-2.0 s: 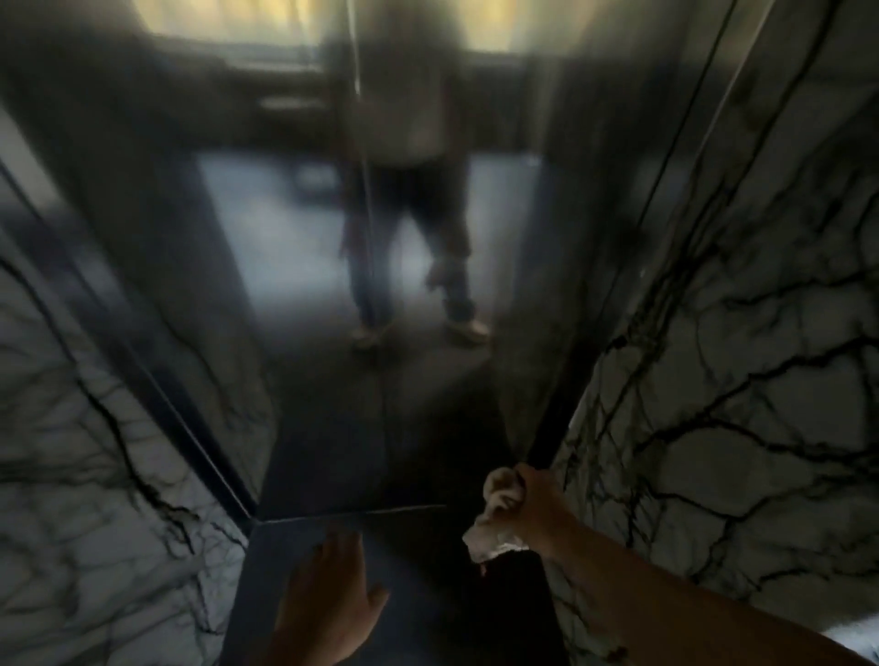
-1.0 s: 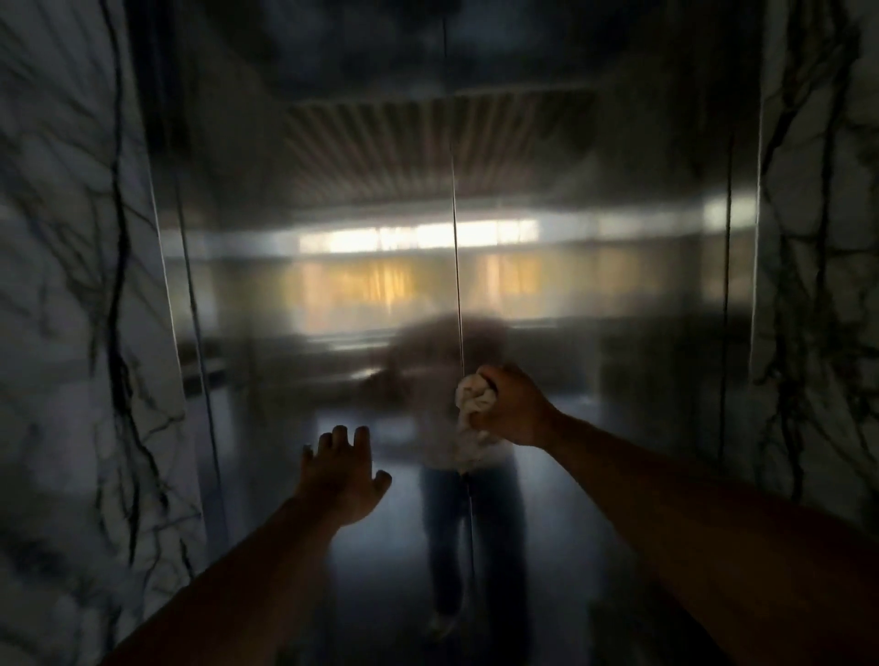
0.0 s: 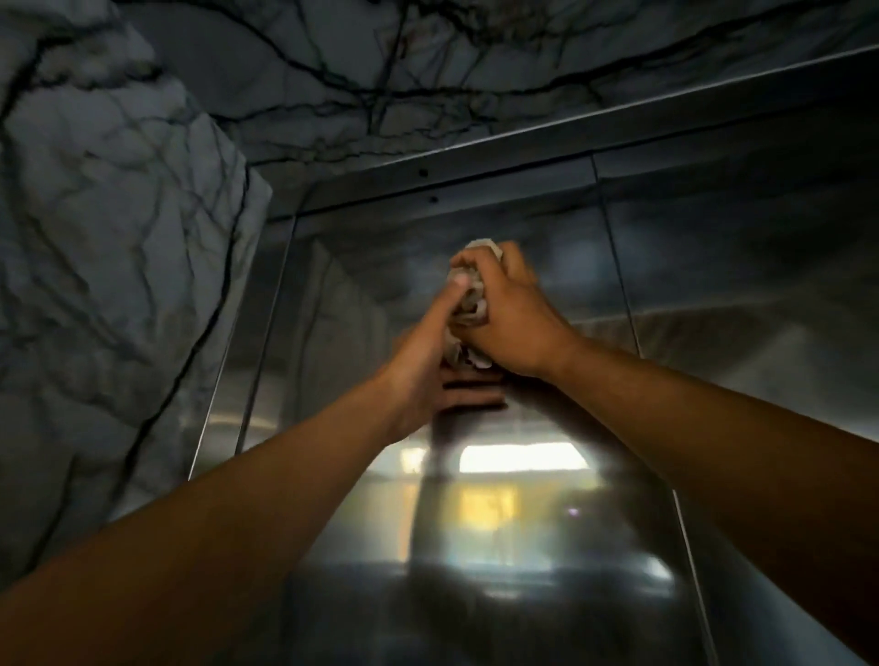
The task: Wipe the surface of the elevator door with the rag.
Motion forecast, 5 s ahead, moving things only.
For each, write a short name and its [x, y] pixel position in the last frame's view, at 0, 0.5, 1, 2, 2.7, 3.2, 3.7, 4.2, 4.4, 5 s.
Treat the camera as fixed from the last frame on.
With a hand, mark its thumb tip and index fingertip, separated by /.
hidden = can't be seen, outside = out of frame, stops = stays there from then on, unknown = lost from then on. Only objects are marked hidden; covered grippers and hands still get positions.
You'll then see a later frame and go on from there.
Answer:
crumpled white rag: [471, 299] [471, 232] [493, 191] [288, 199] [282, 218] [275, 247] [253, 310] [230, 370] [231, 373] [218, 390]
left hand: [476, 280]/[492, 317] [462, 211]/[455, 227] [390, 250]/[372, 236] [284, 290]/[269, 243] [284, 293]/[260, 240] [277, 316]/[261, 265] [249, 395]/[248, 327] [214, 488]/[205, 411] [208, 485]/[197, 415] [218, 485]/[200, 416]
right hand: [450, 320]/[454, 260] [461, 289]/[464, 186] [497, 202]/[512, 152] [296, 198]/[308, 194] [284, 231]/[297, 208] [288, 264]/[295, 236] [272, 318]/[272, 294] [256, 363]/[260, 348] [248, 356]/[258, 339] [234, 374]/[251, 339]

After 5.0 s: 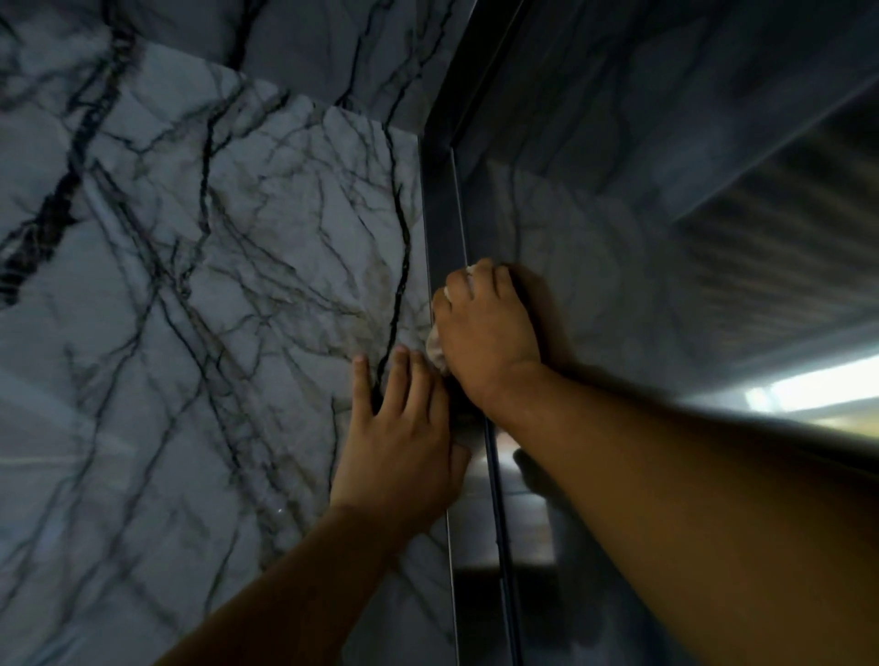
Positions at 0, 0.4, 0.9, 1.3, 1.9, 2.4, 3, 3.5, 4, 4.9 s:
crumpled white rag: [437, 343] [442, 358] [479, 351] [477, 378] [485, 428] [495, 483] [502, 558] outside outside outside
left hand: [464, 435]/[427, 370] [440, 411]/[399, 356] [434, 421]/[396, 364] [435, 426]/[405, 383] [435, 469]/[421, 426] [434, 543]/[424, 479] [443, 618]/[437, 546] outside outside outside
right hand: [440, 321]/[446, 283] [448, 344]/[457, 312] [454, 391]/[463, 365] [462, 422]/[471, 395] [459, 485]/[466, 446] [467, 537]/[476, 509] [481, 616]/[488, 584] outside outside outside

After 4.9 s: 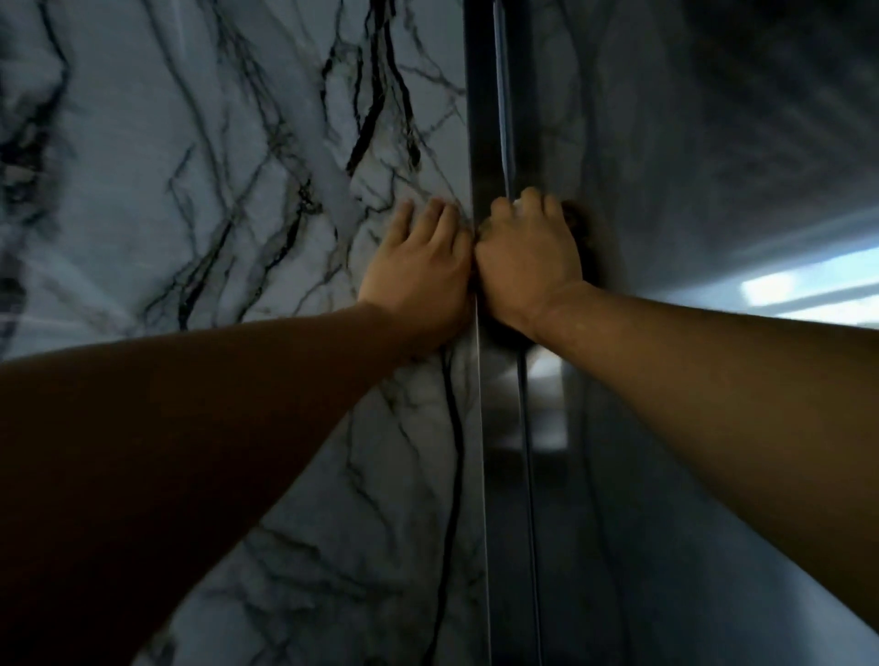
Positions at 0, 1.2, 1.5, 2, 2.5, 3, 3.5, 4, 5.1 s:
crumpled white rag: [514, 206] [490, 517] [485, 601] outside outside outside outside outside outside
left hand: [469, 279]/[457, 233] [491, 576]/[469, 479] outside/[452, 587] outside/[446, 644] outside outside outside outside outside
right hand: [483, 261]/[498, 238] [509, 521]/[519, 476] [519, 565]/[519, 537] [519, 635]/[521, 583] outside outside outside outside outside

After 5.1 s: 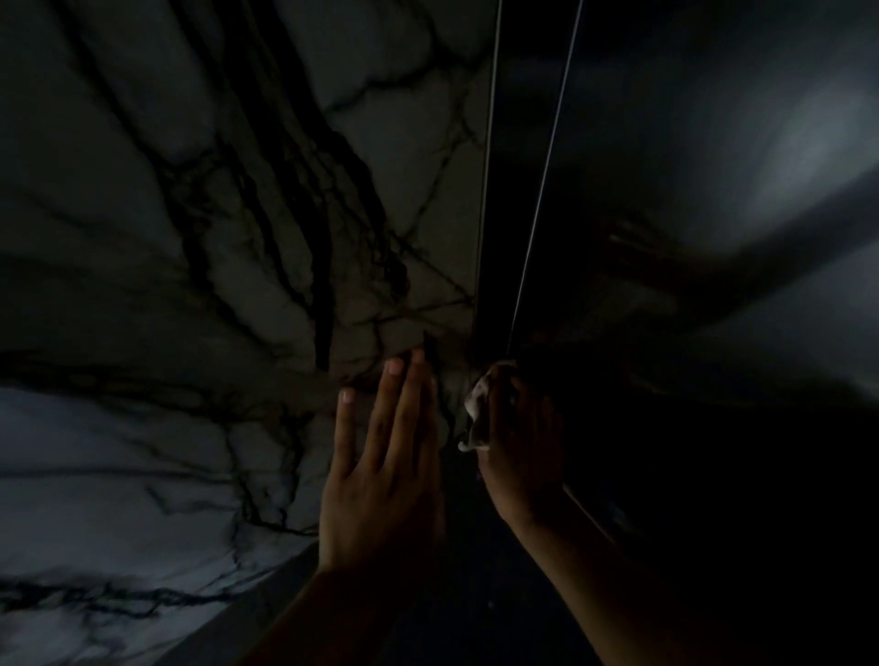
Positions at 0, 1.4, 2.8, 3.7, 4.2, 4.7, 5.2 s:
crumpled white rag: [479, 405] [545, 462] hidden hidden hidden hidden hidden
left hand: [424, 467]/[419, 373] [514, 476]/[506, 363] unknown
right hand: [485, 416]/[505, 371] [534, 482]/[549, 375] unknown

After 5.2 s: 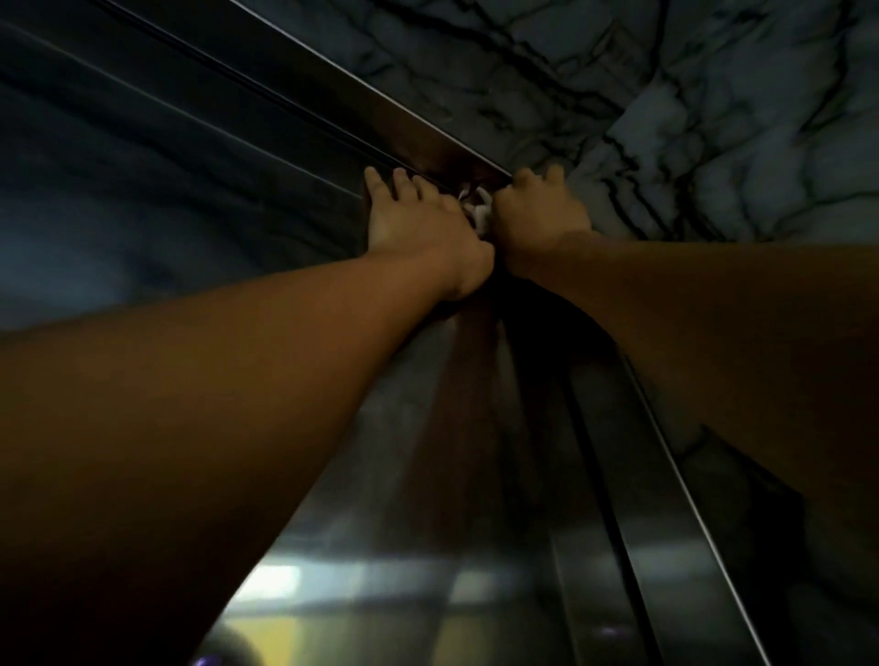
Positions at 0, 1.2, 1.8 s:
crumpled white rag: [478, 209] [496, 261] [536, 391]
left hand: [482, 237]/[438, 190] [497, 300]/[457, 244] [530, 444]/[474, 336]
right hand: [496, 214]/[507, 209] [505, 297]/[509, 251] [561, 446]/[545, 365]

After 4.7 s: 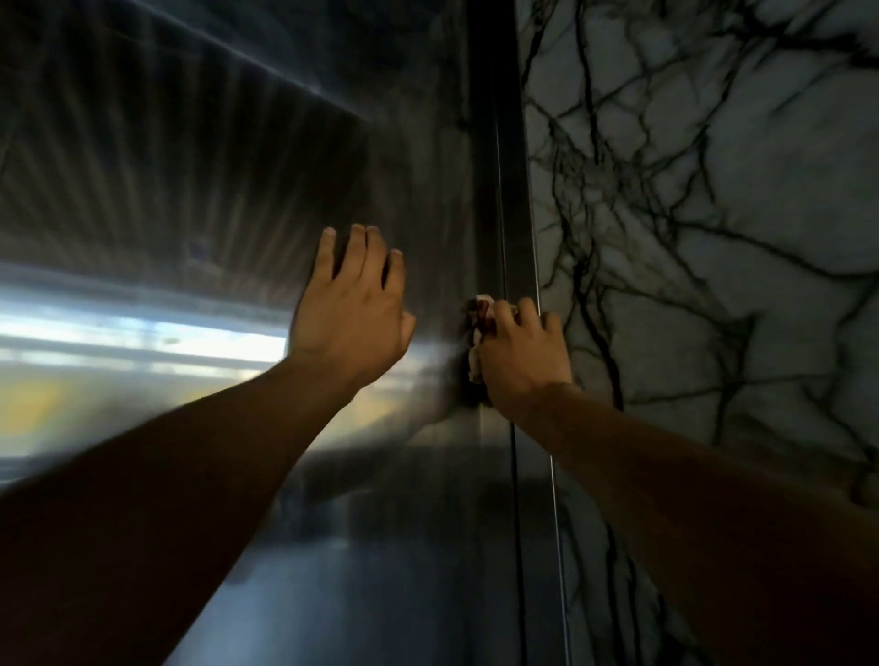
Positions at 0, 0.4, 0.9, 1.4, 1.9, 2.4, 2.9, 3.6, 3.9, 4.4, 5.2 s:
crumpled white rag: [481, 332] [484, 408] [488, 495] [495, 538] [506, 638] outside outside outside outside outside outside
left hand: [404, 305]/[386, 249] [409, 417]/[383, 345] [403, 517]/[374, 441] [414, 605]/[390, 520] outside/[406, 623] outside outside outside outside outside unknown
right hand: [477, 368]/[485, 341] [479, 459]/[488, 413] [485, 538]/[490, 499] [496, 590]/[498, 555] outside outside outside outside outside outside outside

